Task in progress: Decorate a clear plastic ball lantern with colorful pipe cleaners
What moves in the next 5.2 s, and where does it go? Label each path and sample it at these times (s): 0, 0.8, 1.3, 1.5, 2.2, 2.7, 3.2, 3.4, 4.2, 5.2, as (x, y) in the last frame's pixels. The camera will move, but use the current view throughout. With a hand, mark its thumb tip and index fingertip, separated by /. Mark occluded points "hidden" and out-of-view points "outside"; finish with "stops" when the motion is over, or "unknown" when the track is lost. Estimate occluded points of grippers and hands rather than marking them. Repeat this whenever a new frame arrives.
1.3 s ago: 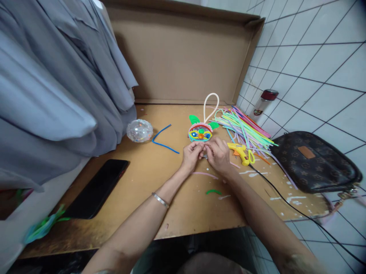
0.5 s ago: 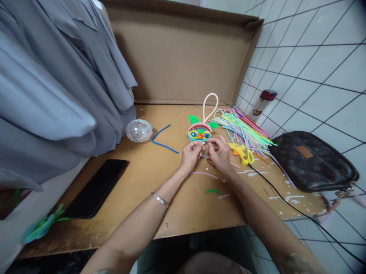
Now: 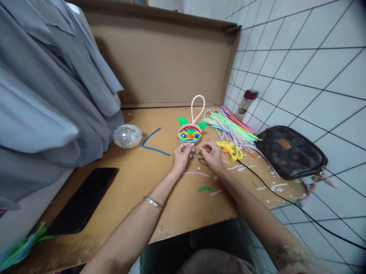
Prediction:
yellow hot glue gun: (229, 149) (225, 146) (223, 133) (217, 136) (215, 142) (214, 142) (214, 143) (214, 142) (224, 142) (228, 147)
left hand: (195, 144)/(193, 147) (195, 149)/(194, 151) (194, 148)/(193, 151) (193, 148)/(193, 150) (193, 147)/(192, 148) (194, 147)/(193, 148) (193, 148)/(193, 148) (193, 148)/(193, 148) (195, 147)/(194, 150) (202, 147)/(199, 153)
right hand: (200, 147)/(200, 149) (224, 150)/(232, 148) (218, 141)/(224, 140) (216, 142)/(222, 138) (214, 149)/(218, 144) (214, 149)/(218, 144) (215, 149)/(218, 144) (215, 149)/(218, 144) (225, 147)/(229, 144) (200, 148)/(201, 150)

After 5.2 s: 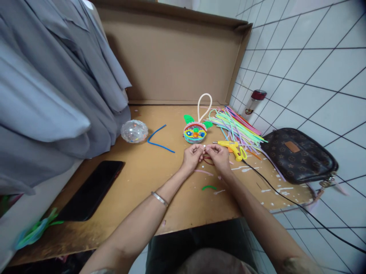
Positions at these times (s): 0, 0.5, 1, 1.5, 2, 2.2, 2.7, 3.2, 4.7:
small white pipe cleaner piece: (204, 146) (204, 146) (203, 146) (204, 145) (208, 132) (208, 133) (204, 135) (204, 135) hidden
left hand: (207, 146)/(204, 151) (207, 146)/(203, 152) (206, 146)/(203, 152) (206, 145)/(202, 152) (191, 141)/(184, 139) (191, 140)/(179, 130) (194, 141)/(182, 129) stops
right hand: (204, 147)/(205, 149) (204, 147)/(205, 149) (204, 146)/(205, 149) (204, 146)/(205, 148) (210, 133)/(208, 134) (210, 134)/(209, 136) (206, 136)/(204, 138) (205, 136)/(203, 139) unknown

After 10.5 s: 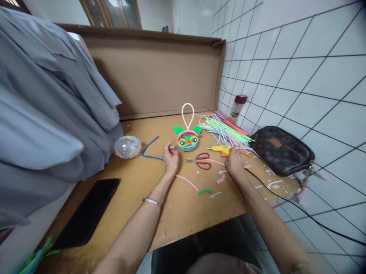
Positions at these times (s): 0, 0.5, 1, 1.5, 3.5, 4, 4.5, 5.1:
red-handled scissors: (200, 161) (200, 161) (199, 160) (207, 155) (213, 150) stops
right hand: (231, 157)/(230, 153) (226, 157)/(226, 152) (203, 165)/(201, 157) (206, 161)/(208, 156) (200, 140)/(197, 139) (203, 138)/(201, 144) (203, 138)/(200, 139) (202, 140)/(198, 141)

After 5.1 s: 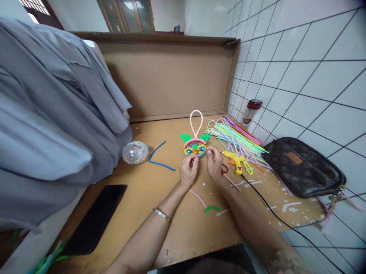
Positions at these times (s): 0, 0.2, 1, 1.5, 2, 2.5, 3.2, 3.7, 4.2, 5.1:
left hand: (197, 159)/(198, 159) (198, 160)/(200, 159) (198, 161)/(199, 164) (198, 163)/(197, 168) (201, 164)/(199, 172) (193, 155)/(176, 146) (198, 157)/(181, 146) (198, 157)/(182, 145) unknown
right hand: (210, 151)/(205, 151) (206, 157)/(201, 155) (203, 164)/(196, 160) (205, 165)/(198, 164) (219, 154)/(217, 160) (248, 132)/(250, 128) (248, 140)/(251, 136) (259, 131)/(256, 131) (256, 136)/(253, 133) (247, 146)/(245, 148)

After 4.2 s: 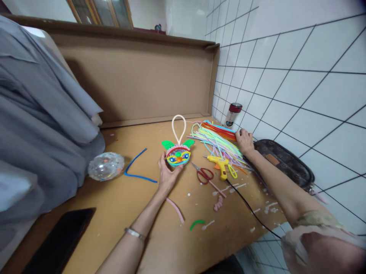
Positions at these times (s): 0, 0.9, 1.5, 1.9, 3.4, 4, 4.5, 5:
bunch of colorful pipe cleaners: (220, 142) (218, 142) (216, 141) (215, 140) (214, 139) (212, 140) (211, 139) (214, 138)
right hand: (239, 139)/(236, 136) (231, 149)/(229, 150) (232, 145)/(228, 145) (230, 143)/(227, 142) (227, 150)/(222, 146) (227, 143)/(224, 143) (224, 142)/(226, 141) (231, 138)/(231, 136)

